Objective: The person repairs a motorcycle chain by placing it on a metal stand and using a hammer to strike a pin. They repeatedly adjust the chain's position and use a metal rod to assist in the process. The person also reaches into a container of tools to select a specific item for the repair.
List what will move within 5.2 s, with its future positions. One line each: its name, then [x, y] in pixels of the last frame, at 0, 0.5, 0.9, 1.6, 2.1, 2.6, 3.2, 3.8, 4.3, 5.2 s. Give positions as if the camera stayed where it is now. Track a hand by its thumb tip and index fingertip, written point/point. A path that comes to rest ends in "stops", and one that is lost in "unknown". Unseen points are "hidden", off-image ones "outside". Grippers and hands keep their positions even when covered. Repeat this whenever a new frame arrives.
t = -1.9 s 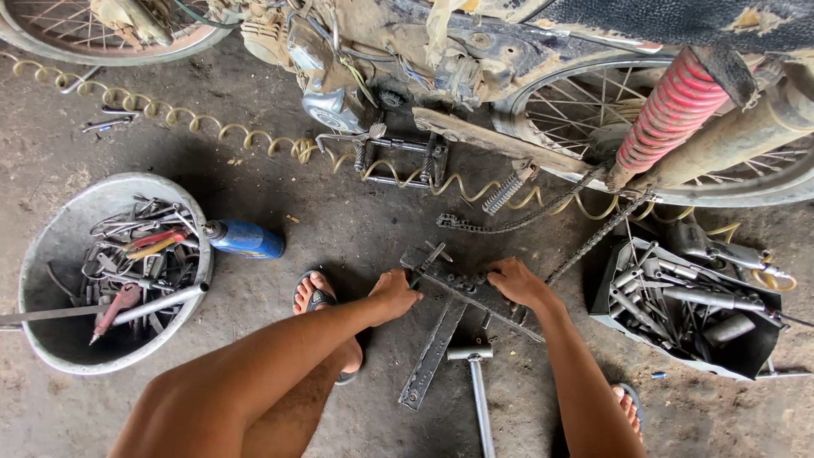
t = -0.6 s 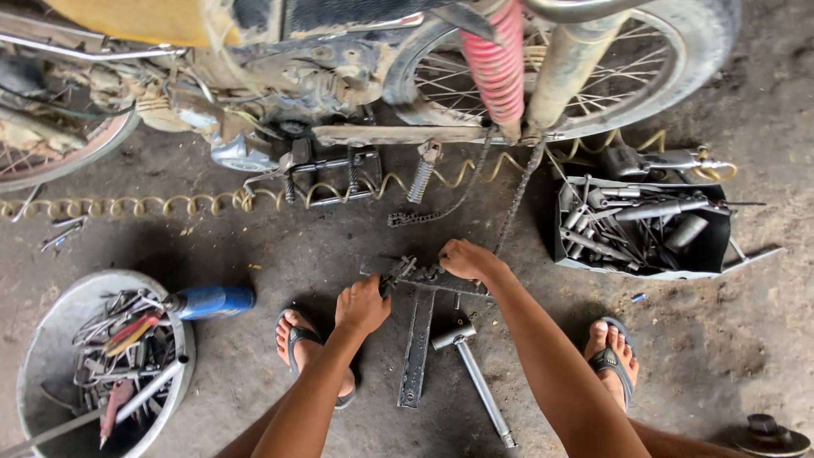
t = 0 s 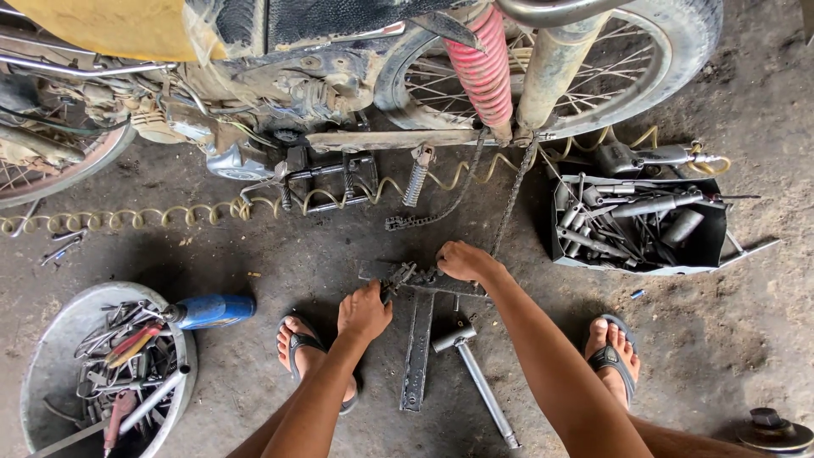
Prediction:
motorcycle drive chain: [509, 212] [508, 215] [510, 214] [509, 214] [510, 215] [510, 216] [512, 216] [511, 220] [502, 211] [535, 212]
chain breaker tool with T-handle: [397, 280] [397, 281] [398, 282] [399, 282] [400, 282] [401, 282] [402, 283] [402, 284] [402, 299] [396, 265]
left hand: [386, 304]/[376, 296] [386, 305]/[374, 291] [386, 304]/[376, 293] [387, 305]/[376, 293] [388, 304]/[376, 293] [388, 303]/[377, 295] [387, 303]/[377, 294] [385, 301]/[376, 285] [380, 312]/[378, 303] [402, 278]/[394, 278]
right hand: [438, 259]/[442, 263] [438, 259]/[440, 261] [436, 261]/[438, 261] [439, 258]/[441, 255] [442, 261]/[444, 257] [443, 263]/[445, 262] [439, 260]/[441, 261] [446, 263]/[446, 259] [453, 310]/[456, 300] [476, 262]/[478, 250]

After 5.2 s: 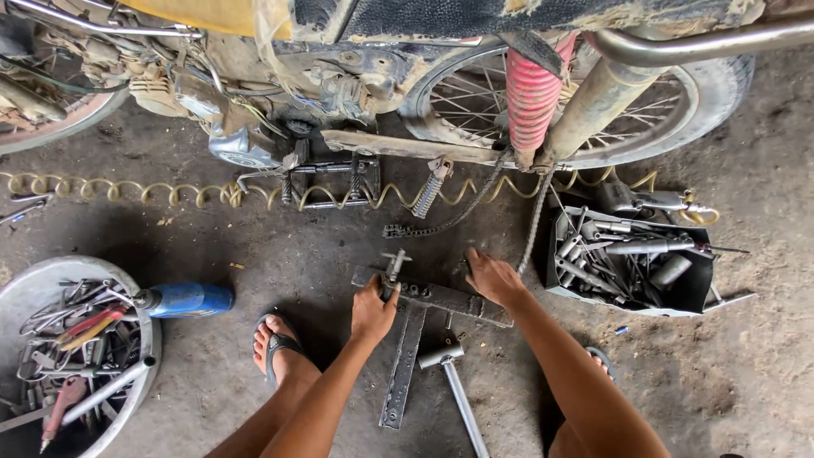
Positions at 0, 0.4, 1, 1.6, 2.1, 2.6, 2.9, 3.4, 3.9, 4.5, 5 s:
motorcycle drive chain: [534, 229] [573, 220] [673, 140] [516, 259] [511, 252] [513, 251] [511, 253] [509, 260] [513, 257] stops
chain breaker tool with T-handle: [393, 271] [420, 245] [464, 249] [410, 258] [404, 269] [402, 269] [407, 270] [398, 279] stops
left hand: [400, 284]/[390, 283] [441, 259]/[437, 264] [475, 248]/[474, 239] [402, 283]/[390, 281] [412, 292]/[401, 274] [404, 284]/[397, 269] [404, 285]/[397, 271] [392, 294]/[385, 283] [388, 299]/[379, 290] stops
right hand: [471, 274]/[474, 262] [535, 290]/[550, 269] [787, 187]/[769, 191] [434, 335]/[431, 327] [433, 296]/[444, 281] [432, 303]/[438, 285] [429, 298]/[433, 283] [424, 294]/[426, 286] stops

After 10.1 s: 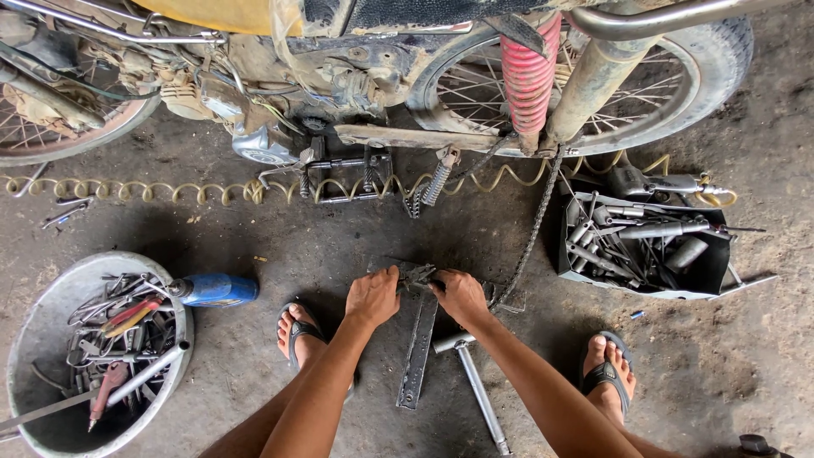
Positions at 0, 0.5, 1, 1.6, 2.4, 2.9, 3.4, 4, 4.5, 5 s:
motorcycle drive chain: [527, 252] [528, 252] [528, 254] [520, 259] [507, 250] stops
steel hammer with pipe handle: [474, 383] [474, 383] [474, 383] [474, 383] [475, 379] [456, 312] [449, 302] [447, 267] [468, 299] [471, 387]
chain breaker tool with T-handle: [413, 274] [413, 274] [413, 274] [412, 274] [415, 274] [413, 273] [413, 275] [415, 271] [416, 284] [388, 271]
left hand: [399, 293]/[389, 276] [395, 294]/[388, 276] [395, 292]/[388, 275] [389, 289]/[388, 268] [391, 287]/[387, 270] [395, 292]/[389, 273] [394, 290]/[391, 274] [395, 291]/[389, 272] [399, 304]/[392, 294] [387, 288]/[376, 285]
right hand: [435, 287]/[436, 286] [435, 287]/[436, 286] [436, 286]/[437, 286] [438, 296]/[448, 285] [467, 368]/[474, 361] [438, 283]/[440, 293] [430, 280]/[446, 292] [431, 248]/[449, 263] [451, 274]/[461, 277] [453, 361]/[462, 349]

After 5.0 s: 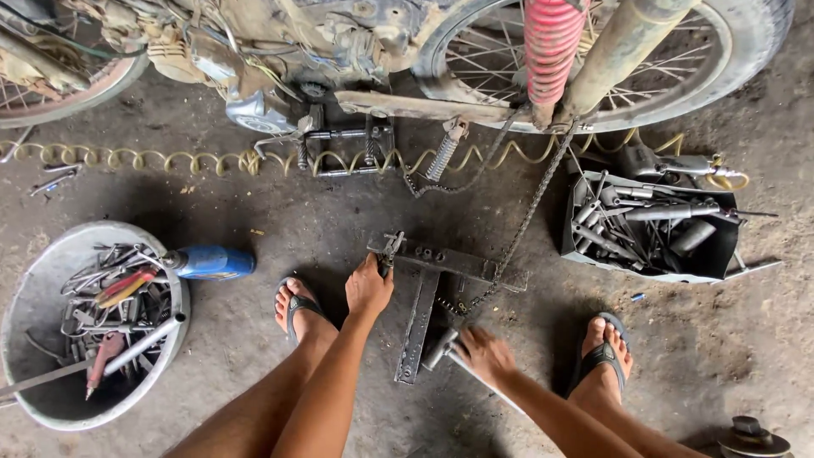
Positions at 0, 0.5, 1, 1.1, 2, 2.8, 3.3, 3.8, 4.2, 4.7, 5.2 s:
chain breaker tool with T-handle: [389, 252] [397, 258] [398, 240] [398, 238] [415, 232] [408, 249] [407, 262] stops
left hand: [388, 269]/[377, 266] [401, 272]/[392, 272] [416, 257]/[408, 262] [416, 258]/[408, 262] [433, 254]/[419, 253] [403, 268]/[394, 252] [396, 278]/[387, 267] [393, 277]/[388, 258] [396, 278]/[389, 263] stops
right hand: [452, 343]/[462, 331] [450, 321]/[452, 317] [431, 282]/[441, 276] [432, 280]/[443, 271] [430, 278]/[434, 271] [437, 256]/[437, 252] [439, 256]/[436, 253] [438, 256]/[435, 253] [438, 255]/[435, 251] [439, 255]/[435, 252] [441, 257]/[447, 247]

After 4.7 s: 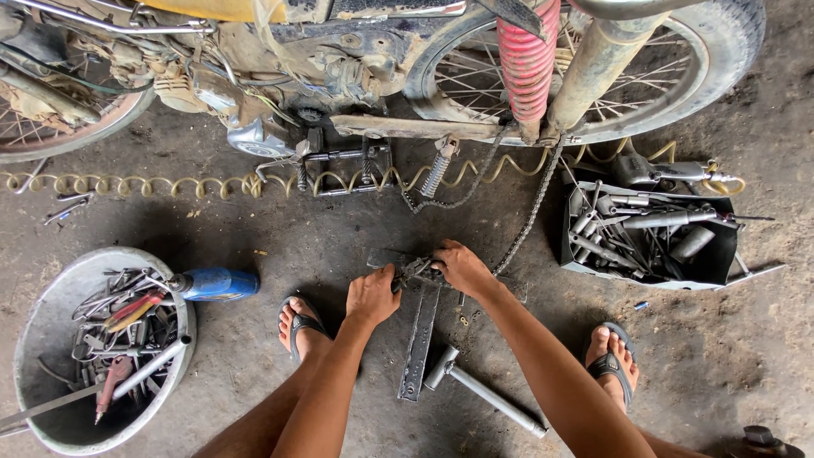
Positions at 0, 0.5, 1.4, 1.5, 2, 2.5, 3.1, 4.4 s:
motorcycle drive chain: [525, 229] [523, 231] [507, 239] [507, 239] [507, 239] [507, 239] [507, 239] [507, 228]
steel hammer with pipe handle: [478, 388] [478, 388] [444, 310] [441, 291] [446, 287] [451, 309] [484, 369] [485, 378]
chain breaker tool with T-handle: [408, 272] [411, 271] [403, 278] [405, 273] [412, 270] [412, 277] [398, 254] [393, 255]
left hand: [396, 290]/[389, 274] [397, 291]/[388, 278] [397, 289]/[390, 272] [395, 285]/[390, 268] [393, 286]/[390, 270] [396, 289]/[392, 278] [410, 269]/[403, 271] [414, 270]/[405, 272]
right hand: [439, 266]/[434, 263] [440, 268]/[446, 257] [425, 308]/[436, 305] [434, 303]/[447, 301] [449, 304]/[456, 296] [444, 318]/[453, 315] [480, 375]/[489, 363] [438, 266]/[434, 260]

